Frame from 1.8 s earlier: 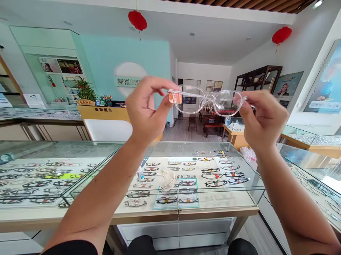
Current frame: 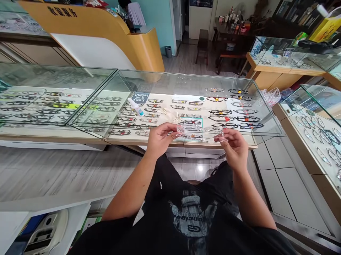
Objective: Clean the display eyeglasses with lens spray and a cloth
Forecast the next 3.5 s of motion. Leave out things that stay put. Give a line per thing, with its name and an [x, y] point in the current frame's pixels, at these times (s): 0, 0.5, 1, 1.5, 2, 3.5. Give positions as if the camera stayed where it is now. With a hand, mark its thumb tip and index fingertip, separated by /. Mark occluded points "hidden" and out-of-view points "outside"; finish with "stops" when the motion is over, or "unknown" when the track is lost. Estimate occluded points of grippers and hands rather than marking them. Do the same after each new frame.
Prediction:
clear-framed eyeglasses with orange tag: [199, 133] [199, 136] [200, 139] [198, 140] [202, 157] [219, 106]
left hand: [183, 136]/[178, 130] [189, 142]/[178, 135] [188, 144]/[180, 134] [185, 144]/[180, 135] [184, 150]/[189, 146] [162, 145]/[160, 138]
right hand: [220, 139]/[222, 133] [217, 143]/[220, 137] [214, 146]/[220, 139] [217, 148]/[221, 140] [204, 155]/[202, 155] [220, 103]/[220, 104]

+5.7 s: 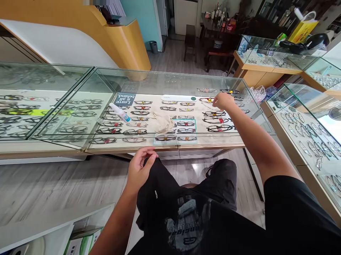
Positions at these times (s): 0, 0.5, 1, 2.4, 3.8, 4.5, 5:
dark red-framed eyeglasses: [210, 100] [210, 100] [209, 99] [187, 156] [197, 161] [206, 153] [214, 162]
left hand: [154, 155]/[153, 148] [155, 154]/[154, 147] [153, 155]/[152, 149] [183, 154]/[182, 149] [192, 166]/[194, 160] [192, 167]/[189, 163] [128, 114]/[111, 108]

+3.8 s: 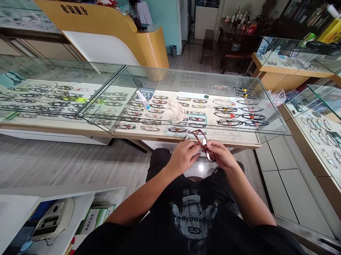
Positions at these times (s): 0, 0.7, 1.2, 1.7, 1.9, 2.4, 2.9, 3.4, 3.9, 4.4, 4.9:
dark red-framed eyeglasses: [205, 146] [214, 139] [220, 146] [217, 149] [211, 149] [202, 152] [200, 152] [205, 146] [207, 147] [198, 154] [196, 153]
small white and blue spray bottle: [143, 101] [143, 101] [141, 98] [146, 110] [154, 123] [186, 143] [191, 143] [196, 154] [187, 145] stops
left hand: [199, 153]/[202, 148] [199, 154]/[197, 150] [148, 102]/[135, 96] [152, 107]/[150, 108] [141, 110]/[158, 125] [186, 135]/[189, 146] [198, 140]/[192, 146] [203, 156]/[193, 156] [196, 147]/[188, 141] [199, 147]/[188, 139] [200, 149]/[188, 139]
right hand: [207, 145]/[207, 149] [216, 139]/[217, 143] [222, 147]/[222, 145] [220, 148]/[220, 147] [217, 148]/[216, 148] [204, 150]/[206, 154] [202, 151]/[203, 154] [207, 145]/[208, 150] [210, 145]/[210, 148] [202, 151]/[200, 155] [200, 152]/[200, 155]

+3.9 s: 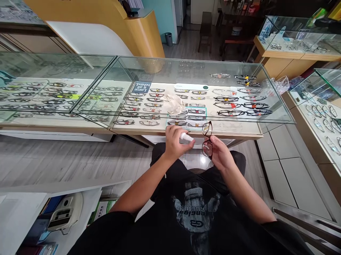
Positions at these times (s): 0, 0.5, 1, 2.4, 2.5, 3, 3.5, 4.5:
dark red-framed eyeglasses: [207, 139] [198, 146] [197, 146] [208, 135] [207, 134] [207, 134] [209, 136] [207, 132]
small white and blue spray bottle: [187, 138] [188, 137] [188, 137] [136, 95] [137, 93] stops
cream cleaning cloth: [174, 104] [174, 104] [174, 104] [174, 104] [174, 104] [174, 104] [175, 103] [190, 120]
left hand: [196, 140]/[187, 134] [200, 140]/[188, 132] [200, 141]/[188, 132] [142, 93]/[139, 93] [144, 92]/[140, 90] [139, 98]/[121, 92] [174, 105]/[172, 110] [192, 111]/[188, 112]
right hand: [211, 137]/[211, 140] [202, 144]/[201, 147] [200, 145]/[201, 148] [211, 134]/[212, 137] [211, 133]/[212, 137] [211, 133]/[212, 137] [214, 135]/[214, 139] [212, 132]/[212, 136]

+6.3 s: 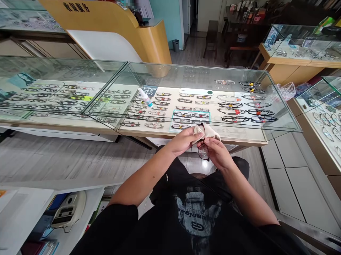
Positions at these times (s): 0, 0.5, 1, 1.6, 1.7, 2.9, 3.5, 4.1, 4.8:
left hand: [208, 134]/[203, 136] [204, 126]/[202, 135] [208, 134]/[205, 135] [206, 127]/[202, 139] [206, 127]/[203, 138] [211, 137]/[204, 134] [211, 133]/[207, 130] [208, 125]/[206, 132] [204, 121]/[205, 131]

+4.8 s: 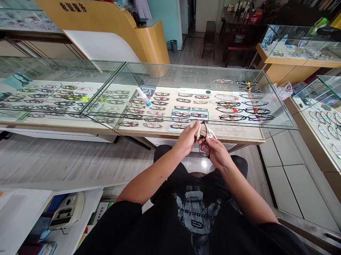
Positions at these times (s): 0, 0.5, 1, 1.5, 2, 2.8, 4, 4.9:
dark red-framed eyeglasses: [204, 140] [214, 132] [210, 132] [210, 132] [207, 132] [206, 133] [209, 134] [204, 137]
cream cleaning cloth: [203, 131] [198, 145] [202, 149] [203, 148] [204, 148] [204, 147] [203, 143] [197, 145]
left hand: [202, 120]/[203, 130] [198, 140]/[198, 145] [206, 145]/[203, 150] [205, 146]/[203, 152] [212, 151]/[208, 146] [212, 146]/[207, 146] [208, 140]/[206, 142] [203, 141]/[202, 142]
right hand: [206, 137]/[202, 141] [218, 131]/[215, 135] [214, 132]/[212, 135] [213, 132]/[211, 135] [210, 132]/[209, 137] [209, 133]/[209, 137] [211, 134]/[209, 137] [204, 139]/[201, 138]

